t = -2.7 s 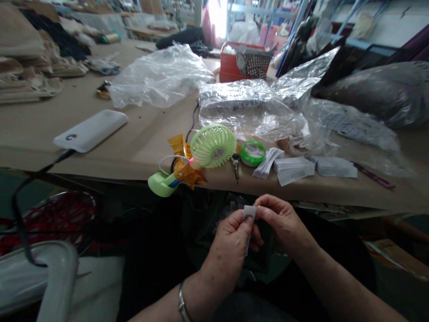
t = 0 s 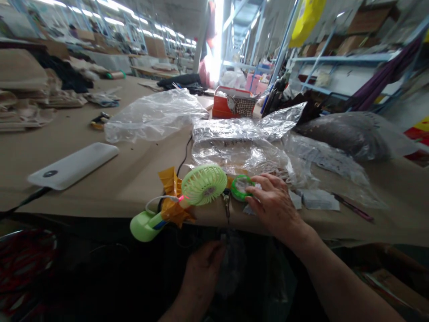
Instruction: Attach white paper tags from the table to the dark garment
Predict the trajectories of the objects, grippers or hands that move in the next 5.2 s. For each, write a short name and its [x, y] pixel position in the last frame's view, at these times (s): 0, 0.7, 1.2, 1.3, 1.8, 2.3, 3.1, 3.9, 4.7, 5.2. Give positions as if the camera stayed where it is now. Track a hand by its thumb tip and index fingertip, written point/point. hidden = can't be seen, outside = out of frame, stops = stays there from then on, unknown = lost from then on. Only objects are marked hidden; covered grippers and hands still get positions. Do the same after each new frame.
white paper tag bundle: hidden hidden [262, 202] [263, 206] [250, 241] [250, 262] [258, 269] [254, 275] [252, 277] [245, 275]
left hand: [224, 248]/[228, 246] [231, 259]/[234, 259] [235, 258]/[239, 260] [239, 258]/[243, 261] [261, 235]/[263, 241] [259, 245]/[260, 249] [272, 252]/[272, 252] [263, 251]/[263, 255] [264, 253]/[265, 256] [255, 253]/[254, 256]
right hand: [249, 195]/[246, 191] [258, 214]/[260, 212] [263, 215]/[264, 221] [266, 218]/[266, 224] [263, 277]/[255, 278] [285, 223]/[278, 216] [264, 277]/[258, 282] [308, 223]/[317, 204] [260, 288]/[253, 290] [255, 292]/[247, 298]

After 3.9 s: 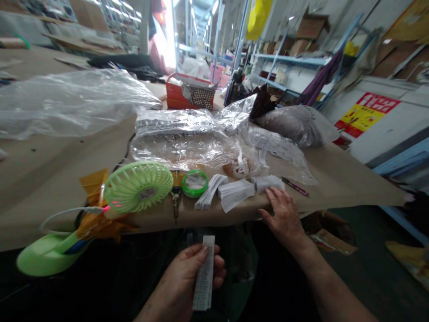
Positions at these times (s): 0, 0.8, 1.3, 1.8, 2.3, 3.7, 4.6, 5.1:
white paper tag bundle: [204, 273] [197, 278] [191, 278] [193, 280] [193, 301] [176, 286] stops
left hand: [214, 246]/[216, 250] [212, 249]/[213, 252] [202, 252]/[201, 255] [203, 252]/[209, 255] [209, 266]/[214, 285] [184, 253]/[192, 253] [180, 257]/[188, 254] [184, 264]/[195, 270]
right hand: [260, 208]/[267, 190] [204, 288]/[198, 291] [201, 292]/[192, 302] [210, 279]/[204, 267] [205, 282]/[194, 270] [191, 271]/[190, 238] outside/[196, 257] [188, 257]/[189, 254]

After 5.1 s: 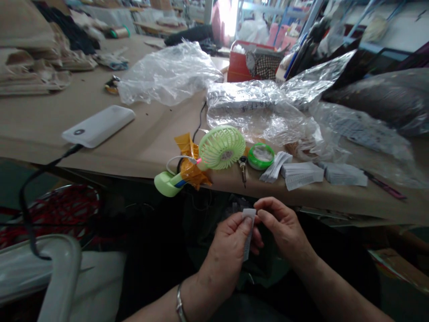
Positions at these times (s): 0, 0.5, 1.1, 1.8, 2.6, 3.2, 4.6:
white paper tag bundle: [248, 231] [244, 214] [244, 199] [244, 198] hidden hidden hidden
white paper tag bundle: hidden hidden hidden hidden hidden [275, 171] [270, 215]
left hand: [254, 217]/[263, 225] [249, 210]/[255, 218] [242, 194]/[249, 200] [242, 190]/[248, 197] [243, 210]/[246, 206] [247, 215]/[251, 215] [279, 204]/[279, 207]
right hand: [258, 213]/[256, 212] [248, 203]/[250, 211] [247, 192]/[248, 198] [247, 189]/[246, 193] [279, 186]/[282, 185] [275, 180]/[278, 190] [296, 195]/[295, 182]

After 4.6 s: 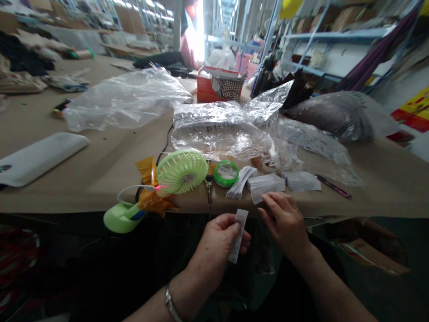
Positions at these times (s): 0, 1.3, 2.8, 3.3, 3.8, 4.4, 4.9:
white paper tag bundle: [237, 236] [239, 244] [240, 247] [232, 252] [235, 260] [231, 277] [233, 286]
left hand: [245, 224]/[246, 226] [251, 228]/[250, 231] [248, 231]/[249, 236] [241, 231]/[243, 238] [240, 239]/[245, 243] [245, 256]/[248, 270] [247, 264]/[251, 278]
right hand: [262, 210]/[259, 197] [246, 258]/[238, 262] [252, 264]/[242, 265] [240, 265]/[229, 266] [249, 239]/[248, 230] [238, 258]/[229, 236] [243, 272]/[231, 260]

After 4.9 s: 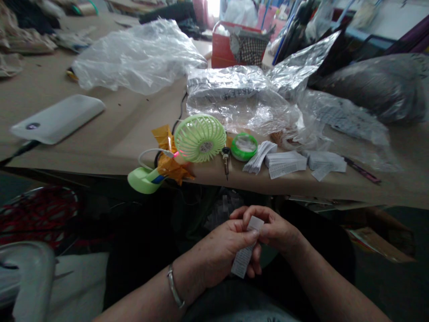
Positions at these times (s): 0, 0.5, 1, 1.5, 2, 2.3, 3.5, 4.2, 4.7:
white paper tag bundle: [247, 247] [240, 236] [237, 237] [230, 228] [226, 198] [226, 193] hidden hidden hidden
white paper tag bundle: hidden hidden hidden hidden hidden hidden hidden [258, 161] [259, 178]
left hand: [262, 231]/[264, 243] [254, 222]/[255, 232] [251, 221]/[253, 228] [241, 213]/[246, 224] [225, 191]/[231, 195] [223, 186]/[229, 191] [222, 198]/[226, 192] [230, 209]/[235, 209] [254, 197]/[256, 195]
right hand: [258, 236]/[245, 226] [251, 224]/[243, 208] [248, 219]/[241, 204] [237, 205]/[241, 213] [230, 188]/[232, 194] [231, 184]/[231, 189] [257, 186]/[256, 188] [258, 172]/[262, 181] [259, 191]/[265, 201]

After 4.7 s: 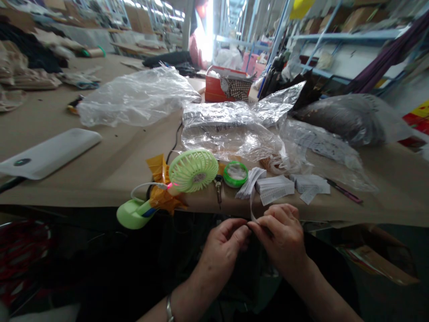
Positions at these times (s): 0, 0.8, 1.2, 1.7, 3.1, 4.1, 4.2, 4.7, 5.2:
white paper tag bundle: [252, 206] [240, 245] [245, 246] [247, 247] [245, 252] [248, 273] [249, 277] [245, 273] [240, 271]
left hand: [248, 227]/[251, 224] [249, 230]/[249, 231] [249, 228]/[254, 231] [257, 227]/[261, 233] [255, 234]/[254, 237] [259, 248]/[264, 262] [261, 252]/[267, 268] [257, 250]/[261, 264] [253, 250]/[256, 259]
right hand: [253, 220]/[259, 231] [275, 209]/[269, 199] [284, 207]/[278, 203] [254, 253]/[245, 257] [252, 268]/[243, 269] [259, 259]/[246, 232] [263, 267]/[244, 241] [253, 258]/[241, 232] [250, 250]/[242, 231]

